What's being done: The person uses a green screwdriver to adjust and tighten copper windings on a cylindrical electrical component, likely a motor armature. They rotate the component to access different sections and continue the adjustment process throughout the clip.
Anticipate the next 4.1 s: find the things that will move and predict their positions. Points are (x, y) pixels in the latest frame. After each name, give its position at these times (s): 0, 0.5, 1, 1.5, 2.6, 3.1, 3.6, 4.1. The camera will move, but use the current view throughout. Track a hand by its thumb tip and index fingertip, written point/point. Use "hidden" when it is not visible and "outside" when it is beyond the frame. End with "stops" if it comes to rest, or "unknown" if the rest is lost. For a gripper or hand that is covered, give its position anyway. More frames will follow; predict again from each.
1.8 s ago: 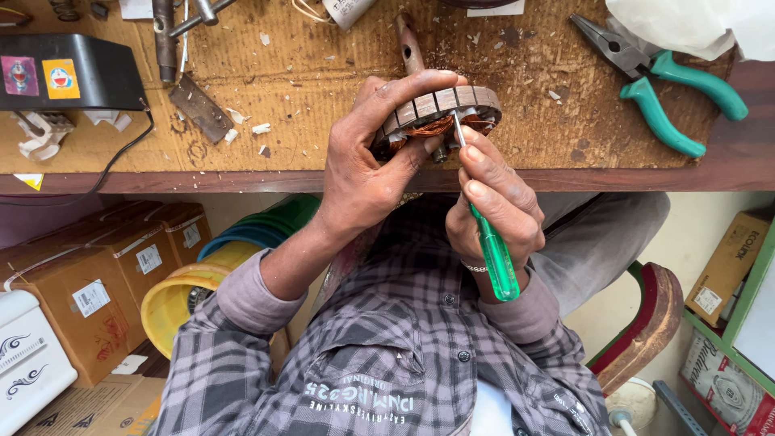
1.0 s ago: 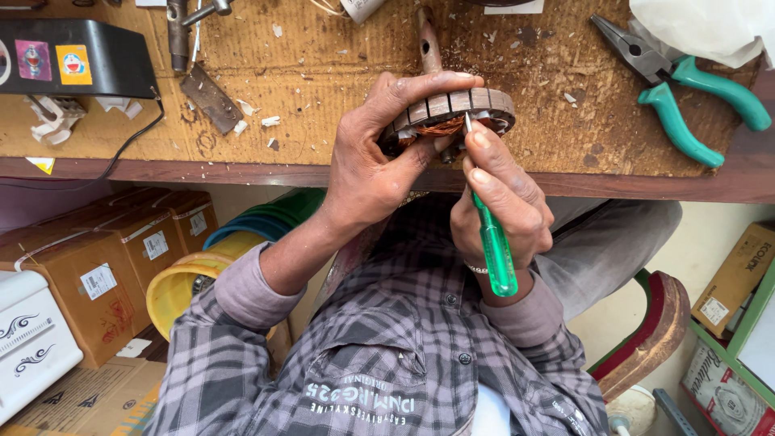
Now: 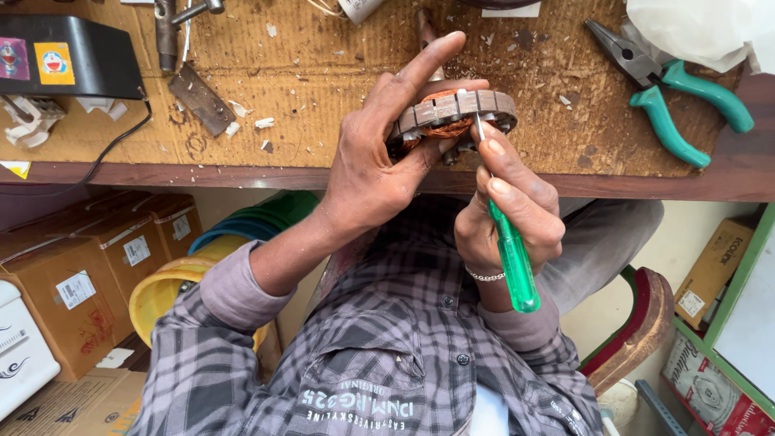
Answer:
motor armature with copper windings and shaft: (452, 116) (449, 120) (450, 121) (457, 119) (454, 178) (446, 167) (460, 153) (471, 148)
green screwdriver: (507, 242) (556, 258) (682, 156) (546, 229) (498, 54) stops
small white insulation piece: hidden hidden hidden hidden hidden (470, 179) (494, 164) (509, 160)
left hand: (455, 141)/(444, 48) (453, 142)/(439, 46) (463, 136)/(446, 85) (466, 139)/(447, 61) (460, 177)/(484, 80) (442, 172)/(485, 52) (443, 166)/(503, 45) (447, 165)/(547, 42)
right hand: (481, 173)/(506, 181) (516, 176)/(520, 180) (590, 114)/(627, 93) (501, 157)/(536, 165) (564, 94)/(582, 81) (470, 180)/(481, 156) (494, 166)/(501, 160) (516, 168)/(517, 151)

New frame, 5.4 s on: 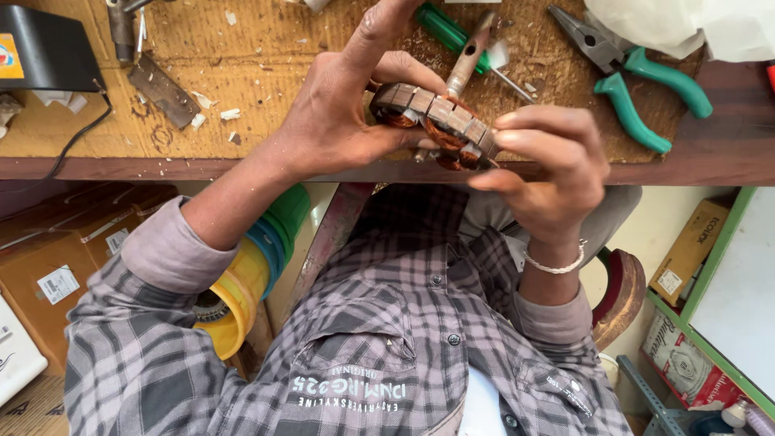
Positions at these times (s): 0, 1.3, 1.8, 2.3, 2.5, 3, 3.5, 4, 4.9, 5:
motor armature with copper windings and shaft: (436, 122) (440, 114) (441, 112) (448, 109) (438, 104) (434, 106) (429, 106) (427, 110) (401, 85) (399, 67)
left hand: (426, 139)/outside (448, 133)/(450, 75) (438, 138)/(447, 76) (433, 135)/(451, 65) (422, 120)/(459, 114) (414, 123)/(443, 112) (399, 112)/(435, 66) (399, 104)/(427, 67) (401, 112)/(338, 31) (382, 93)/(293, 4)
right hand: (479, 180)/(511, 132) (480, 92)/(503, 100) (485, 84)/(507, 99) (542, 102)/(514, 63) (513, 106)/(485, 72) (471, 85)/(491, 91) (474, 82)/(490, 99) (478, 74)/(483, 90) (468, 81)/(468, 91) (457, 83)/(461, 94)

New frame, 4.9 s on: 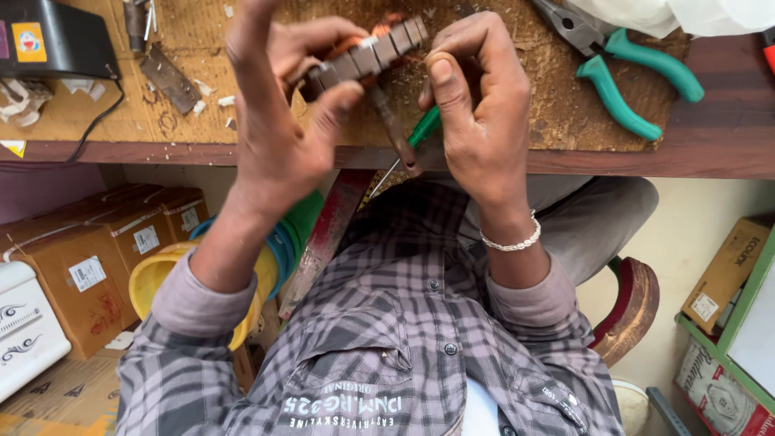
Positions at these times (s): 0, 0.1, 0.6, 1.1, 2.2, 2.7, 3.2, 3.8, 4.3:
motor armature with copper windings and shaft: (363, 61) (361, 42) (332, 40) (318, 2) (340, 41) (352, 41) (348, 30) (349, 33) (341, 25)
left hand: (369, 91)/outside (349, 71)/outside (332, 86)/(259, 6) (332, 32)/outside (360, 58)/(339, 13) (361, 59)/(348, 17) (365, 52)/(343, 14) (358, 59)/(336, 10) (354, 40)/(331, 16)
right hand: (434, 59)/(439, 71) (423, 61)/(432, 74) (384, 62)/(375, 27) (337, 17)/(348, 3) (372, 3)/(399, 8) (381, 3)/(412, 8) (368, 33)/(395, 30) (350, 59)/(378, 59) (389, 45)/(413, 51)

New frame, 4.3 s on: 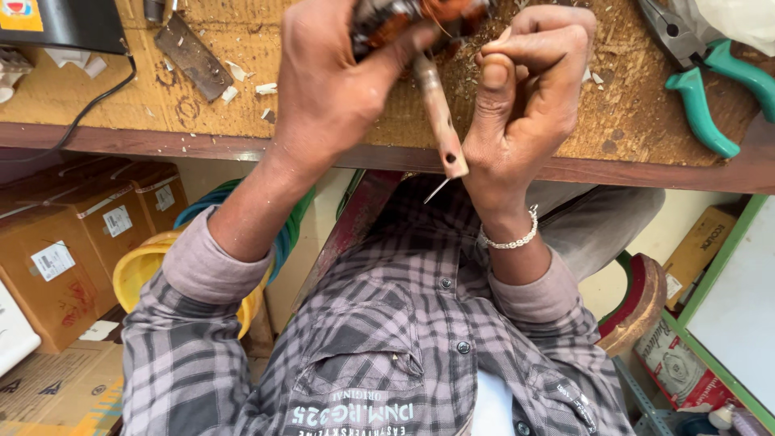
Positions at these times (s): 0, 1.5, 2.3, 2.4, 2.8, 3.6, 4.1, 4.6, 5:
motor armature with copper windings and shaft: (419, 19) (410, 37) (461, 80) (458, 79) (444, 64) (424, 23) (446, 34) (454, 30) (447, 24)
green screwdriver: (441, 185) (441, 185) (441, 185) (441, 185) (441, 185) (441, 185) (589, 134) (700, 148) (624, 140)
left hand: (427, 38)/(406, 7) (397, 54)/outside (438, 105)/(410, 10) (430, 106)/(418, 10) (431, 85)/(413, 19) (413, 44)/outside (431, 67)/(422, 19) (454, 50)/(436, 26) (436, 48)/(424, 21)
right hand: (486, 55)/(496, 57) (515, 52)/(525, 37) (528, 88)/(546, 81) (529, 91)/(546, 79) (498, 93)/(513, 83) (553, 114)/(563, 105) (549, 141)/(580, 123) (707, 153)/(707, 144) (592, 169)/(633, 140)

